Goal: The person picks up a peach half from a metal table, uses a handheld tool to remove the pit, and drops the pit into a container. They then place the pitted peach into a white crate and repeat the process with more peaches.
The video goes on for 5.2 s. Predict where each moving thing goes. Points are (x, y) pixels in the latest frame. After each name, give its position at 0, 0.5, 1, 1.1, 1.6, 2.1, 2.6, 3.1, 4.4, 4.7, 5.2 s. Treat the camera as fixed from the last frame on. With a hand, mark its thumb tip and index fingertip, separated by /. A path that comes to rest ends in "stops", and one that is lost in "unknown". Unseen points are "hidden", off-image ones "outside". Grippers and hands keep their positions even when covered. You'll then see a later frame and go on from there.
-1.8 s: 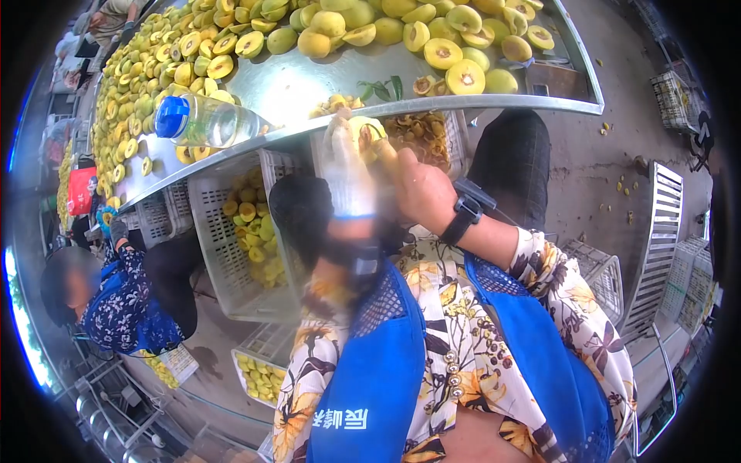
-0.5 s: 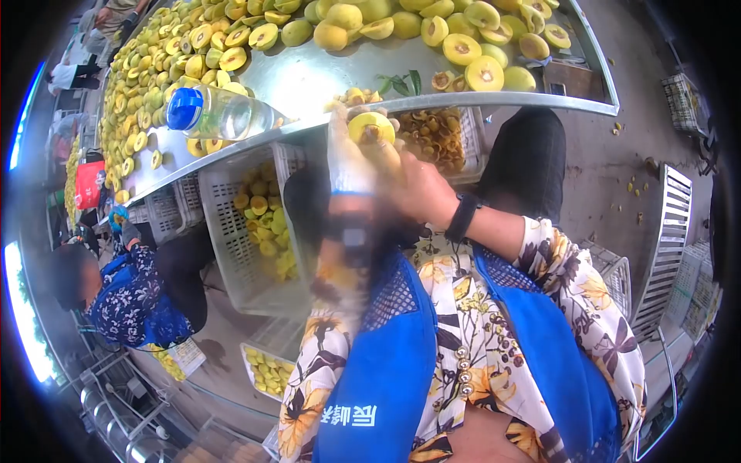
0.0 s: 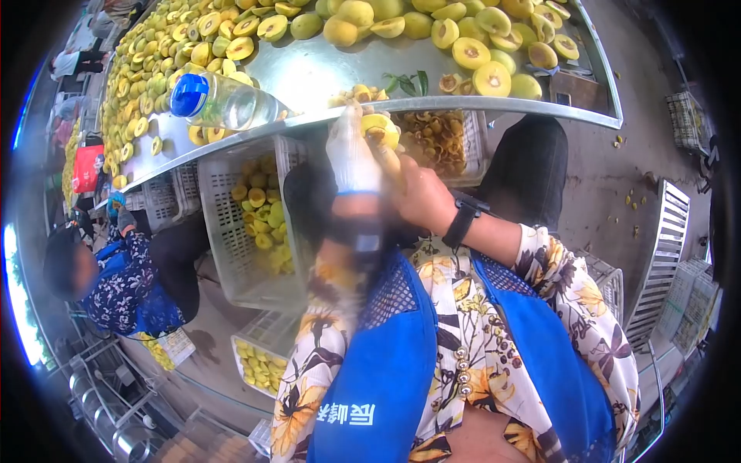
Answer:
wooden-handled pitting tool: (387, 159) (391, 165) (388, 167) (399, 161) (417, 155) (456, 86) (422, 106) (405, 148) (399, 163) (411, 148) (422, 160)
yellow peach half: (379, 132) (383, 138) (386, 134) (349, 138) hidden hidden hidden hidden hidden hidden hidden
yellow peach half: (388, 28) (388, 28) (388, 28) (388, 28) (388, 28) (406, 70) (387, 127) (387, 124) (391, 134) (292, 152) hidden
yellow peach half: (340, 30) (340, 30) (340, 30) (340, 30) (340, 30) (340, 30) (340, 30) (340, 30) (340, 30) (340, 30) (350, 15)
left hand: (347, 107)/(367, 107) (358, 110)/(375, 117) (353, 112)/(370, 114) (315, 124)/(336, 123) (366, 46)/(351, 36) (415, 87)/(402, 64) (355, 109)/(375, 101) (362, 114)/(374, 99) (367, 108)/(381, 111) (273, 132)/(284, 133) (357, 29)/(329, 10)
right hand: (392, 186)/(399, 172) (395, 193)/(391, 184) (390, 204)/(388, 195) (389, 198)/(387, 190) (415, 183)/(416, 176) (449, 103)/(437, 102) (410, 130)/(424, 109) (417, 173)/(426, 161) (401, 197)/(390, 194) (412, 170)/(409, 164) (420, 183)/(432, 167)

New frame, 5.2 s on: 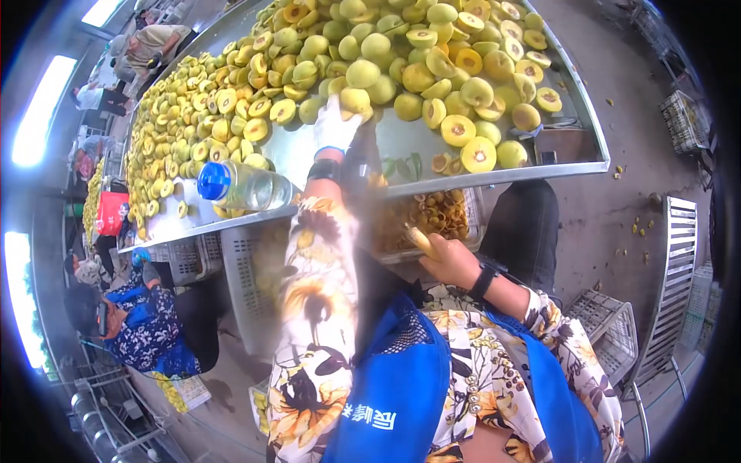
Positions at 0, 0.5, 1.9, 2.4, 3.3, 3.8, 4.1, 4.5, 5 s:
wooden-handled pitting tool: (419, 240) (380, 218) (387, 245) (398, 247) (415, 232) (436, 206) (413, 182) (424, 181) (401, 217)
yellow peach half: (353, 101) (350, 205) (377, 219) (389, 216) hidden hidden hidden hidden hidden
yellow peach half: (362, 75) (362, 75) (362, 75) (362, 75) (359, 104) (347, 132) (369, 180) (389, 202) (374, 206)
reddish peach pit: hidden hidden hidden hidden hidden (348, 132) (369, 183) (391, 209) (393, 176)
left hand: (359, 116)/(334, 97) (322, 190)/(348, 179) (346, 201)/(368, 199) (367, 194)/(383, 197) (358, 118)/(345, 95) (346, 136)/(346, 122) (331, 169)/(368, 166) (363, 211)/(376, 182) (339, 199)/(363, 185)
right hand: (418, 260)/(428, 245) (391, 240)/(397, 226) (395, 269)/(398, 250) (399, 277)/(395, 272) (424, 252)/(426, 245) (439, 226)/(440, 220) (406, 209)/(418, 185) (407, 202)/(403, 201) (407, 239)/(418, 225)

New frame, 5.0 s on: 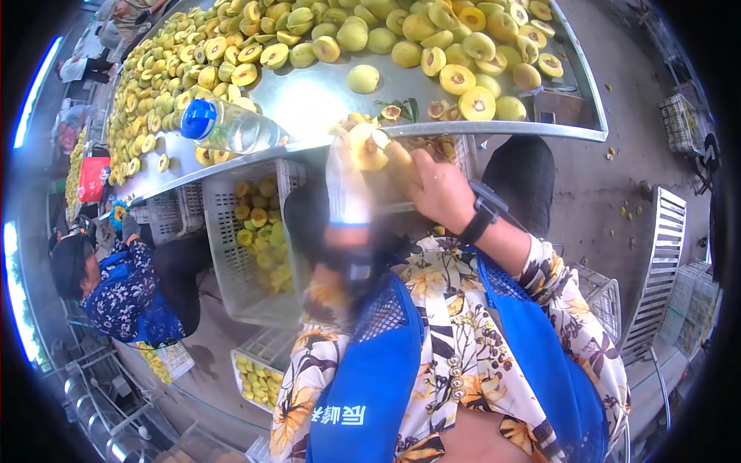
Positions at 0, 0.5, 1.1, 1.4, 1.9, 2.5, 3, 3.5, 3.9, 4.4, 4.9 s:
wooden-handled pitting tool: (397, 154) (397, 170) (390, 188) (390, 185) (408, 180) (443, 173) (437, 158) (433, 139) (414, 136) (414, 144) (420, 151)
yellow peach half: (367, 147) (378, 149) (379, 158) (383, 161) (289, 174) hidden hidden hidden hidden hidden hidden
yellow-green peach half: (364, 79) (364, 79) (364, 79) (364, 79) (364, 79) (378, 62) (365, 89) (391, 147) (404, 163) (402, 170) (377, 157)
reddish peach pit: hidden hidden hidden hidden hidden hidden hidden (391, 147) (395, 113) stops
left hand: (332, 133)/(357, 122) (356, 135)/(368, 128) (356, 134)/(371, 140) (363, 132)/(376, 139) (286, 157)/(277, 155) (402, 74)/(388, 56) (379, 88)/(363, 73) (357, 107)/(397, 114) (389, 127)/(411, 132) (412, 156)/(408, 144) (352, 128)/(370, 126)
right hand: (404, 178)/(415, 164) (410, 194)/(417, 186) (395, 212)/(398, 194) (397, 221)/(395, 217) (412, 207)/(410, 202) (439, 199)/(446, 190) (438, 177)/(441, 170) (423, 161)/(433, 143) (414, 162)/(421, 150) (413, 165)/(415, 149) (413, 173)/(424, 161)

